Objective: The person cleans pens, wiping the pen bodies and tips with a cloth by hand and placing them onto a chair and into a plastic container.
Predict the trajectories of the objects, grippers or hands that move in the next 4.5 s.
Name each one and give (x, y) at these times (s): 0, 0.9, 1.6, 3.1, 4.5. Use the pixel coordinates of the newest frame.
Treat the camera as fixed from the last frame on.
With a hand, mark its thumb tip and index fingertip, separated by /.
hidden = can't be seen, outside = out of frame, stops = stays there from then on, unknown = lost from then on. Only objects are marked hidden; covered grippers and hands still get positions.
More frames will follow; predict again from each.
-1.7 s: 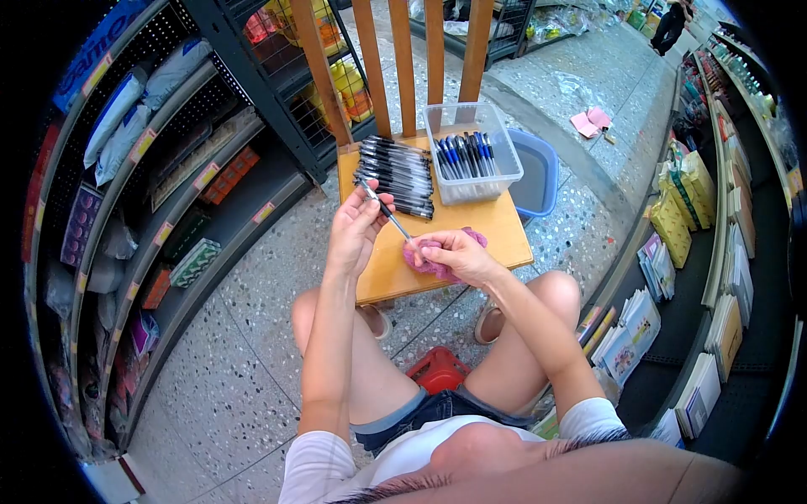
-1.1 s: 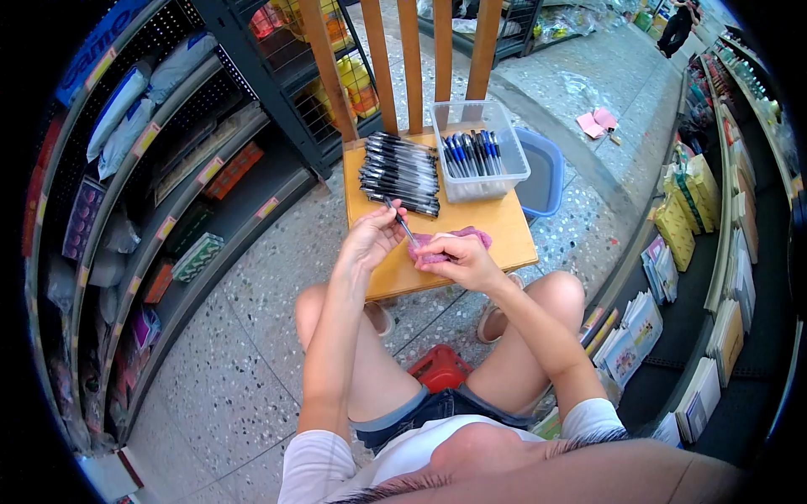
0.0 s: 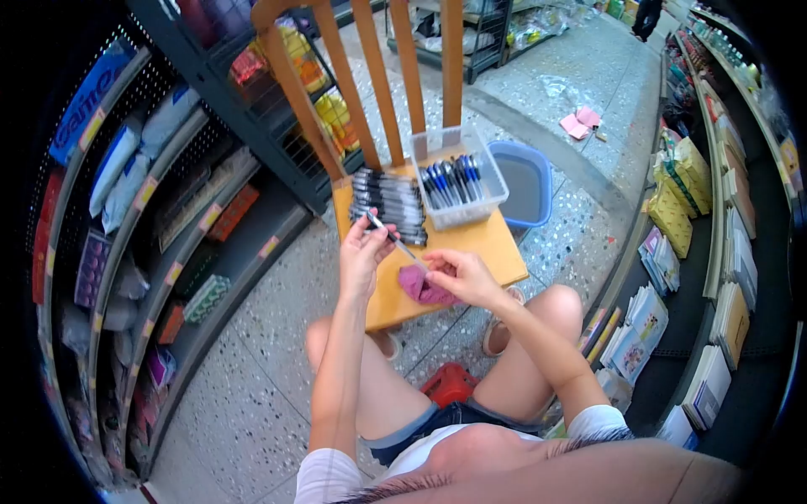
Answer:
clear pen with black cap: (396, 242) (455, 151) (448, 177) hidden hidden
left hand: (382, 229)/(376, 212) (440, 125)/(440, 126) (443, 156)/(447, 156) (373, 242)/(365, 234) (367, 258)/(370, 257)
right hand: (431, 277)/(428, 260) (478, 180)/(480, 177) (468, 190)/(466, 189) (409, 242)/(406, 235) (410, 239)/(403, 233)

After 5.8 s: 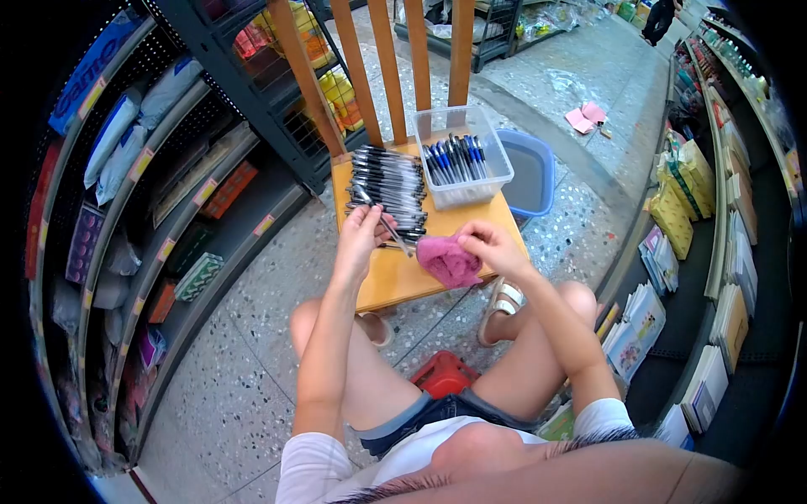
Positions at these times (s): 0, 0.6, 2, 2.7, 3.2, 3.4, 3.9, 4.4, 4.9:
pink cloth: (449, 260) (462, 234) (455, 234) (459, 229) (462, 232) (469, 226) (451, 241) (450, 240) (461, 240)
clear pen with black cap: (392, 233) (442, 243) (436, 242) (445, 245) (452, 236) (457, 232) (441, 222) (441, 217) (449, 219)
left hand: (377, 207)/(382, 209) (445, 228)/(449, 230) (444, 235)/(439, 233) (446, 232)/(456, 236) (452, 248)/(451, 238) (451, 251)/(453, 246) (440, 240)/(447, 233) (442, 236)/(442, 227) (444, 240)/(439, 232)
right hand: (461, 241)/(459, 243) (472, 214)/(467, 203) (454, 201)/(451, 199) (464, 198)/(461, 195) (471, 193)/(469, 188) (480, 185)/(476, 181) (449, 210)/(448, 208) (453, 213)/(452, 208) (468, 197)/(466, 189)

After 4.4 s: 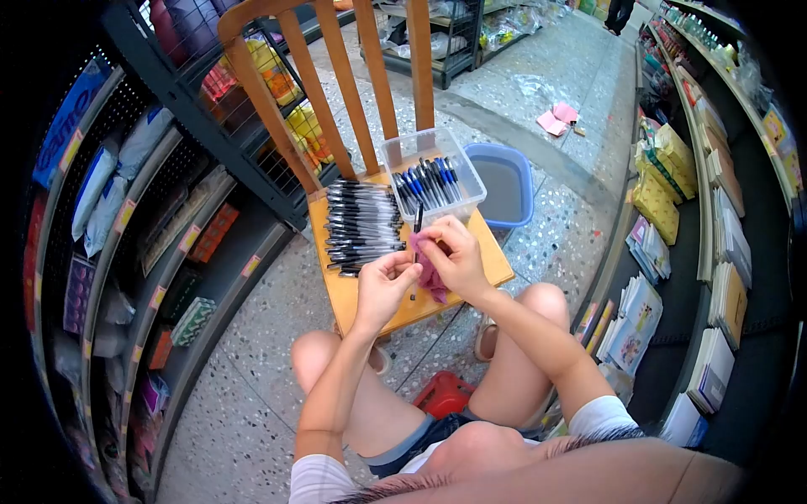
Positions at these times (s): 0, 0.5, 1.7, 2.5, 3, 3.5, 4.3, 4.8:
pink cloth: (430, 267) (441, 266) (433, 267) (410, 281) (411, 284) (414, 284) (416, 293) (425, 291)
clear pen with black cap: (416, 248) (423, 249) (421, 248) (387, 251) (395, 256) (372, 259) (365, 247) (375, 245)
left hand: (419, 266)/(418, 257) (422, 269)/(416, 262) (424, 266)/(427, 261) (380, 241)/(384, 234) (396, 248)/(388, 252) (356, 236)/(356, 237) (340, 234)/(347, 219) (360, 239)/(361, 226)
right hand: (427, 243)/(425, 238) (439, 226)/(436, 218) (429, 240)/(423, 237) (406, 272)/(398, 274) (405, 271)/(401, 274) (400, 286)/(394, 285) (412, 280)/(400, 280) (419, 268)/(417, 276)

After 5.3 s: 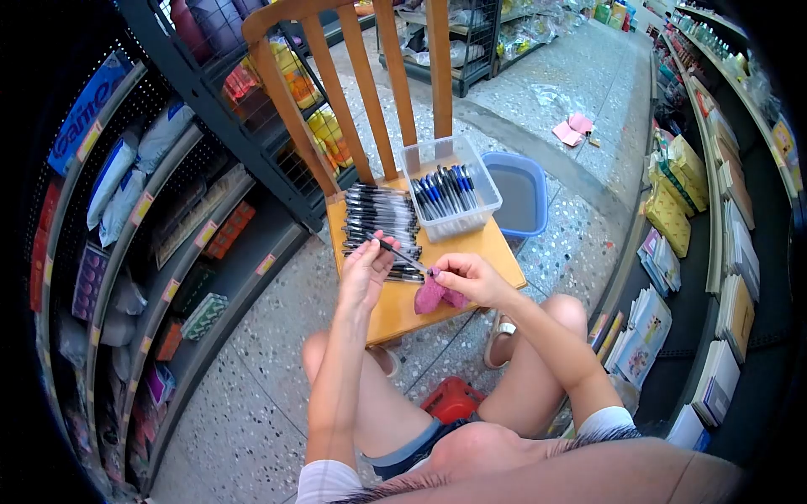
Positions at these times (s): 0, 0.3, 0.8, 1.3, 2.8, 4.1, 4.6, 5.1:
pink cloth: (438, 295) (441, 299) (447, 295) (455, 279) stops
clear pen with black cap: (402, 256) (405, 255) (412, 248) (434, 193) (451, 194) hidden hidden hidden
clear pen with black cap: hidden hidden hidden hidden hidden (376, 272) (372, 273) (357, 274)
left hand: (374, 241)/(379, 234) (380, 238)/(385, 227) (385, 231)/(384, 221) (414, 170)/(412, 162) (451, 170)/(450, 172) (345, 257)/(348, 254) (347, 274)/(345, 269) (343, 262)/(347, 260)
right hand: (438, 275)/(432, 278) (446, 280)/(440, 272) (456, 269)/(452, 257) (468, 235)/(467, 225) (485, 195)/(486, 199) (405, 284)/(406, 281) (404, 286)/(405, 284) (399, 297)/(400, 290)

